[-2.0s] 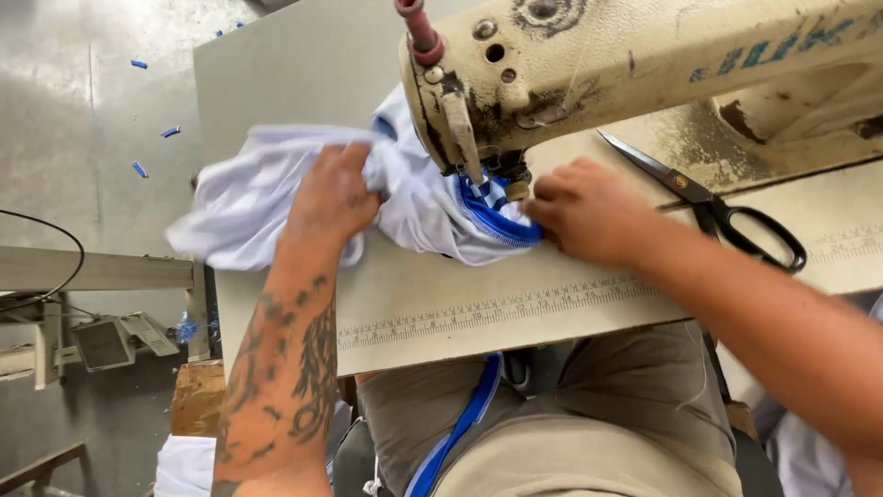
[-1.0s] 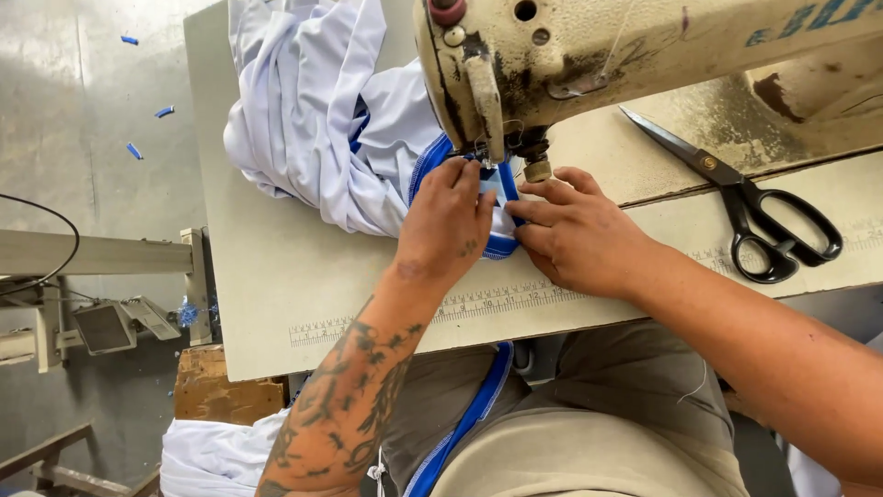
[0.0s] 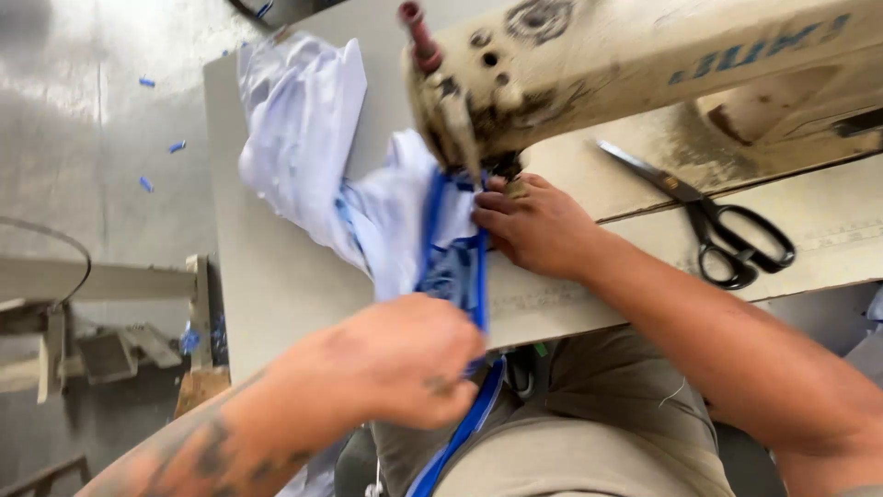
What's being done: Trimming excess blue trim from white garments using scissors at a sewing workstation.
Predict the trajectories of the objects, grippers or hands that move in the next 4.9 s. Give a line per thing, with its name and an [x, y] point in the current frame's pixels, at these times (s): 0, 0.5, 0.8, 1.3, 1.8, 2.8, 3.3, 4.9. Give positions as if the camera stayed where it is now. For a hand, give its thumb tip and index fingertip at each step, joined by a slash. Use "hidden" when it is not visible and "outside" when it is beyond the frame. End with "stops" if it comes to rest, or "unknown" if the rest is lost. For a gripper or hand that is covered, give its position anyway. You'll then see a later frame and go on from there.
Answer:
white garment with blue trim: [373, 214] [372, 229] [372, 225] [368, 201] [354, 135] [364, 226] [362, 222] [353, 220]
left hand: [467, 371]/[436, 372] [489, 313]/[449, 272] [492, 226]/[487, 199] [470, 213]/[468, 172] [467, 140]/[462, 119] [492, 298]/[473, 266] [483, 225]/[471, 190] [507, 226]/[474, 210]
right hand: [490, 236]/[474, 221] [541, 323]/[526, 308] [545, 320]/[532, 307] [527, 290]/[519, 279] [492, 233]/[496, 227] [542, 343]/[532, 324] [539, 334]/[530, 320] [515, 304]/[502, 284]

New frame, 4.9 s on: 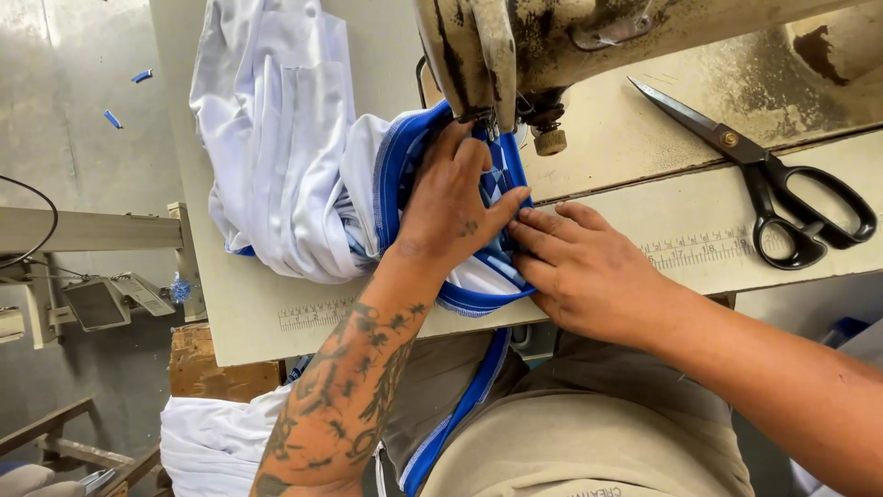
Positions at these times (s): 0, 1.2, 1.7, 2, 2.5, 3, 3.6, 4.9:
white garment with blue trim: [338, 186] [328, 158] [313, 138] [300, 140] [202, 151] [221, 132] [246, 193] [262, 386]
left hand: [522, 192]/[484, 173] [521, 171]/[488, 86] [519, 146]/[468, 72] [511, 149]/[467, 65] [330, 176]/[323, 149] [349, 176]/[337, 131] [393, 214]/[385, 167] [231, 418]/[222, 402]

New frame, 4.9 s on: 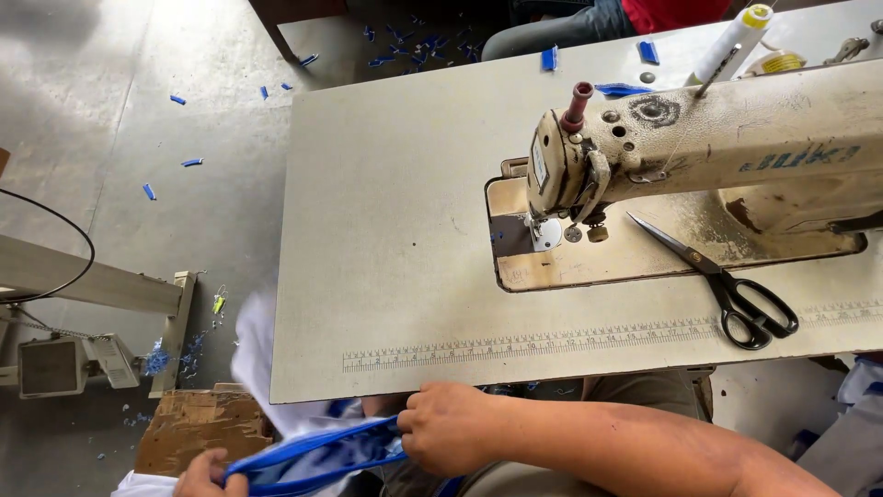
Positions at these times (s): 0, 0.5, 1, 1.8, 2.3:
white garment with blue trim: [297, 428] [302, 434] [220, 406] [371, 402] [293, 345]
left hand: [240, 471]/[231, 454] [220, 438]/[224, 426] [9, 416]/[36, 373] [374, 275]/[371, 271] [113, 315]/[61, 322]
right hand: [414, 459]/[426, 445] [406, 477]/[420, 466] [411, 479]/[428, 458] [432, 294]/[425, 179] [482, 306]/[477, 287]

